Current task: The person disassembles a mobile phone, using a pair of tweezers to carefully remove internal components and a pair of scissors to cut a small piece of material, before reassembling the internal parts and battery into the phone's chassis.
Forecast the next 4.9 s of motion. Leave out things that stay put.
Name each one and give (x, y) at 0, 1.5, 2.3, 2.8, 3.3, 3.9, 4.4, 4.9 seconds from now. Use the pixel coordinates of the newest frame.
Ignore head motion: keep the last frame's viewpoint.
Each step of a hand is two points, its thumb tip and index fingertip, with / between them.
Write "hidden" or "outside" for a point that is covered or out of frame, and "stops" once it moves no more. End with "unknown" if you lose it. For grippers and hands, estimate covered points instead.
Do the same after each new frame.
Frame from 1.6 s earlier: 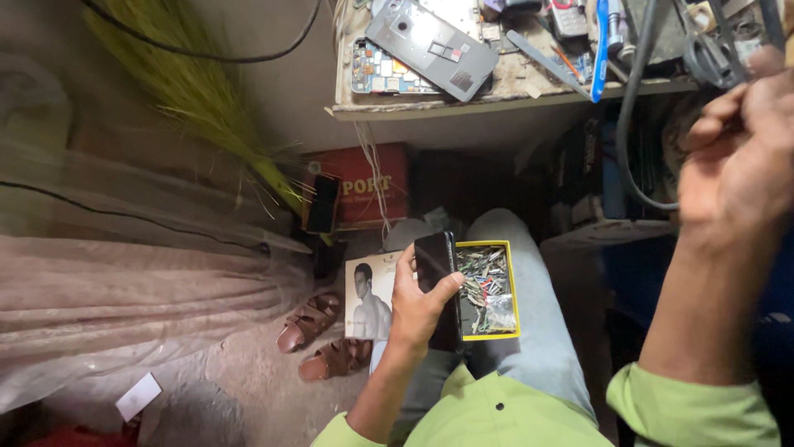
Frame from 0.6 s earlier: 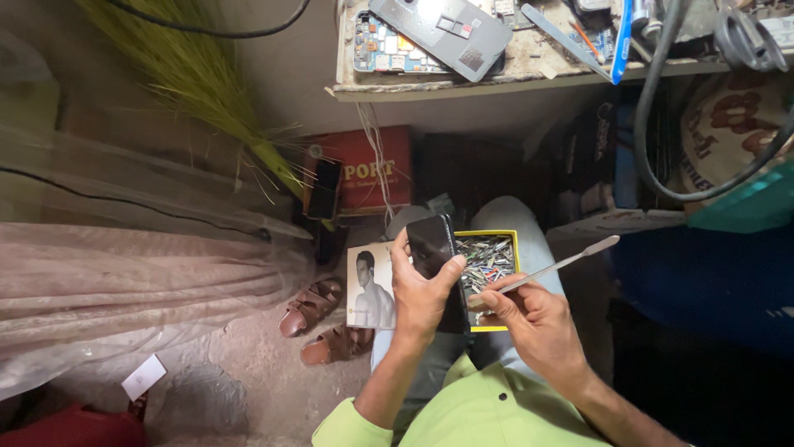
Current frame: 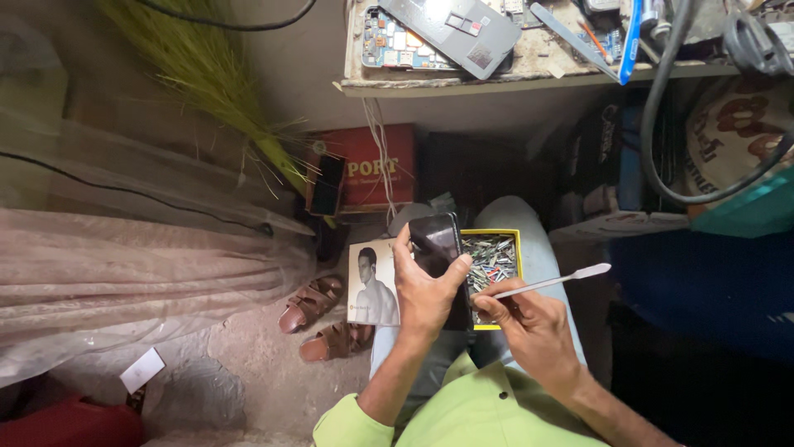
thin metal pry tool: (540, 284) (610, 244) (540, 317) (540, 345) (539, 342) (574, 270) (571, 260) (549, 262)
phone screen assembly with battery: (442, 267) (464, 262) (473, 264) (455, 270) (452, 267) (463, 278) (464, 280) (467, 287)
black phone back housing: (459, 267) (481, 262) (486, 257) (470, 270) (469, 270) hidden hidden hidden
left hand: (466, 259)/(415, 224) (490, 275)/(432, 218) (496, 294)/(408, 241) (485, 291)/(421, 240) (476, 293)/(422, 236) (482, 314)/(427, 249) (483, 316)/(429, 253) (488, 319)/(436, 260)
right hand: (483, 303)/(483, 297) (538, 248)/(527, 242) (499, 309)/(504, 280) (484, 339)/(483, 299) (484, 337)/(480, 295) (518, 258)/(508, 240) (514, 247)/(509, 249) (501, 249)/(503, 251)

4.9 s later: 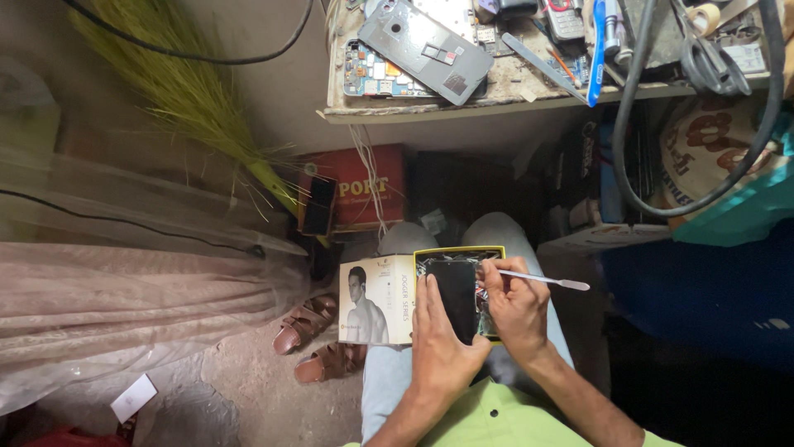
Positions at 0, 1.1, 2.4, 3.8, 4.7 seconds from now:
thin metal pry tool: (533, 277) (530, 264) (528, 252) (481, 301) (511, 293)
phone screen assembly with battery: (455, 304) (456, 306) (459, 308) (451, 306) (418, 308)
left hand: (477, 336)/(425, 278) (482, 339)/(431, 280) (480, 341)/(435, 282) (465, 336)/(430, 272) (407, 322)/(413, 274)
right hand: (486, 266)/(489, 267) (484, 266)/(487, 268) (483, 264)/(487, 264) (489, 290)/(489, 276) (520, 282)/(521, 267)

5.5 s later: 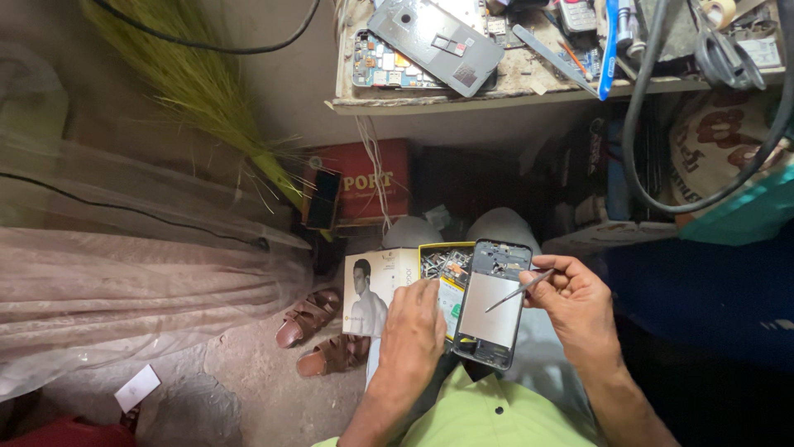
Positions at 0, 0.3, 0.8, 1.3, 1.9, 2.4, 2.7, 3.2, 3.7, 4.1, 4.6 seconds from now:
thin metal pry tool: (521, 289) (524, 290) (503, 310) (498, 312) (500, 313) (522, 302) (497, 321) (498, 327) (515, 310) (520, 305) (515, 316)
black phone back housing: (491, 304) (487, 306) (481, 310) (477, 310) (473, 310) (465, 341) (465, 354) (464, 352) stops
left hand: (441, 312)/(436, 280) (461, 293)/(454, 276) (457, 284)/(453, 282) (453, 287)/(446, 280) (449, 281)/(445, 278) (451, 305)/(447, 302) (457, 313)/(455, 306) (457, 317)/(453, 310) (451, 311)/(448, 308) (445, 305)/(446, 303) (457, 311)/(451, 314)
right hand: (528, 277)/(531, 262) (524, 282)/(528, 267) (511, 294)/(520, 278) (506, 296)/(516, 280) (506, 300)/(515, 286) (502, 295)/(517, 280) (476, 315)/(488, 298) (477, 310)/(485, 302) (484, 292)/(494, 285) stops

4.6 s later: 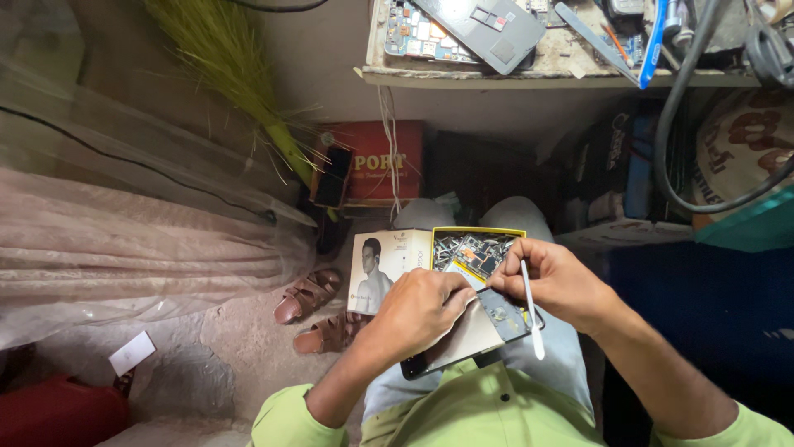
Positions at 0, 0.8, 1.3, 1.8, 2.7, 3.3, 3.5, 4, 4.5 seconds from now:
thin metal pry tool: (530, 304) (566, 338) (542, 326) (687, 280) (515, 294) (511, 277) (512, 279) (542, 262) (612, 69)
black phone back housing: (473, 330) (493, 326) (500, 349) (454, 326) (457, 308) (448, 301) stops
left hand: (473, 293)/(465, 296) (485, 322)/(476, 303) (477, 317)/(466, 280) (436, 305)/(421, 273) (449, 287)/(438, 264) (443, 288)/(426, 262) (434, 293)/(417, 266) (416, 285)/(398, 263) (402, 290)/(391, 275)
right hand: (498, 280)/(510, 275) (533, 313)/(546, 306) (509, 304)/(517, 299) (631, 248)/(594, 241) (498, 299)/(498, 301) (494, 291)/(499, 292) (494, 292)/(500, 293) (531, 275)/(529, 266) (612, 124)/(625, 117)

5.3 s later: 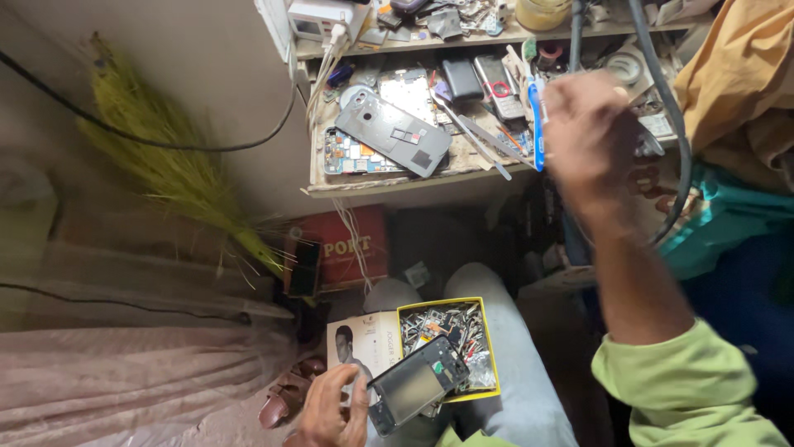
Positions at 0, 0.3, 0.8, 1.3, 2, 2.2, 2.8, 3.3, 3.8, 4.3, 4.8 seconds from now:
gray-handled scissors: (643, 139) (643, 139) (643, 139) (643, 139) (643, 139) (643, 139) (626, 103) (635, 110) (576, 173) (480, 276) (433, 288)
small roll of beige tape: hidden hidden (566, 163) (487, 327) (474, 372) hidden hidden hidden hidden hidden hidden
left hand: (363, 380)/(352, 366) (364, 378)/(354, 366) (399, 360)/(390, 343) (479, 337)/(477, 319) (462, 379)/(458, 368) (472, 442)/(473, 432) outside outside outside (455, 304)/(462, 288) (442, 284)/(465, 286)
right hand: (549, 100)/(555, 99) (607, 91)/(625, 84) (588, 159)/(576, 155) (500, 315)/(483, 319) (488, 345)/(474, 340) (617, 189)/(618, 178) (639, 147)/(665, 114) (636, 174)/(676, 144) (598, 235)/(632, 197) (509, 336)/(538, 288) (460, 350)/(472, 323)

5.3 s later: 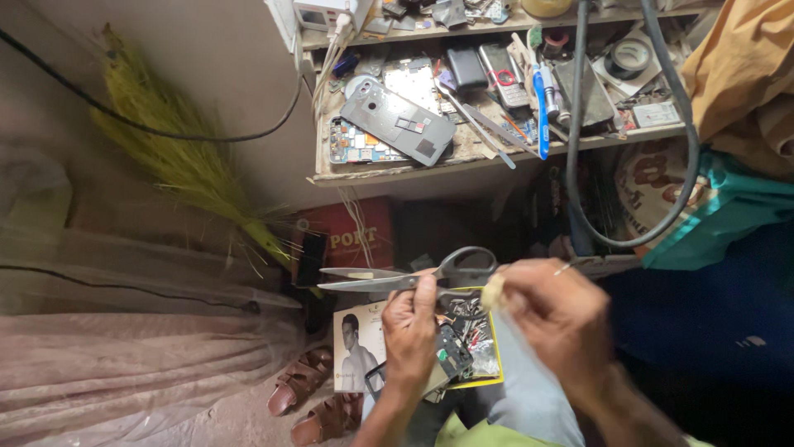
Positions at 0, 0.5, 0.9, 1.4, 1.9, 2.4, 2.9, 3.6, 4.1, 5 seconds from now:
black phone back housing: (437, 358) (437, 358) (437, 358) (437, 358) (437, 358) (437, 358) (437, 358) (433, 357) (439, 378) (447, 413)
gray-handled scissors: (412, 281) (430, 290) (440, 299) (444, 304) (436, 297) (516, 226) (632, 78) (607, 100) stops
small roll of beige tape: (494, 292) (569, 178) (626, 92) (626, 92) (626, 92) (626, 92) (626, 92) (626, 92) (626, 92) hidden
left hand: (429, 280)/(447, 283) (449, 297)/(458, 318) (463, 308)/(461, 337) (466, 315)/(464, 340) (459, 304)/(463, 331) (470, 261)/(478, 244) (396, 341)/(385, 320) (423, 338)/(406, 332) (431, 356)/(409, 340) (443, 399)/(428, 376)
right hand: (506, 286)/(510, 277) (589, 111)/(591, 108) (440, 274)/(435, 254) (445, 265)/(443, 254) (486, 255)/(479, 259) (572, 236)/(564, 242) (688, 69)/(685, 73) (591, 158)/(587, 156) (450, 323)/(445, 322) (457, 382)/(452, 372)

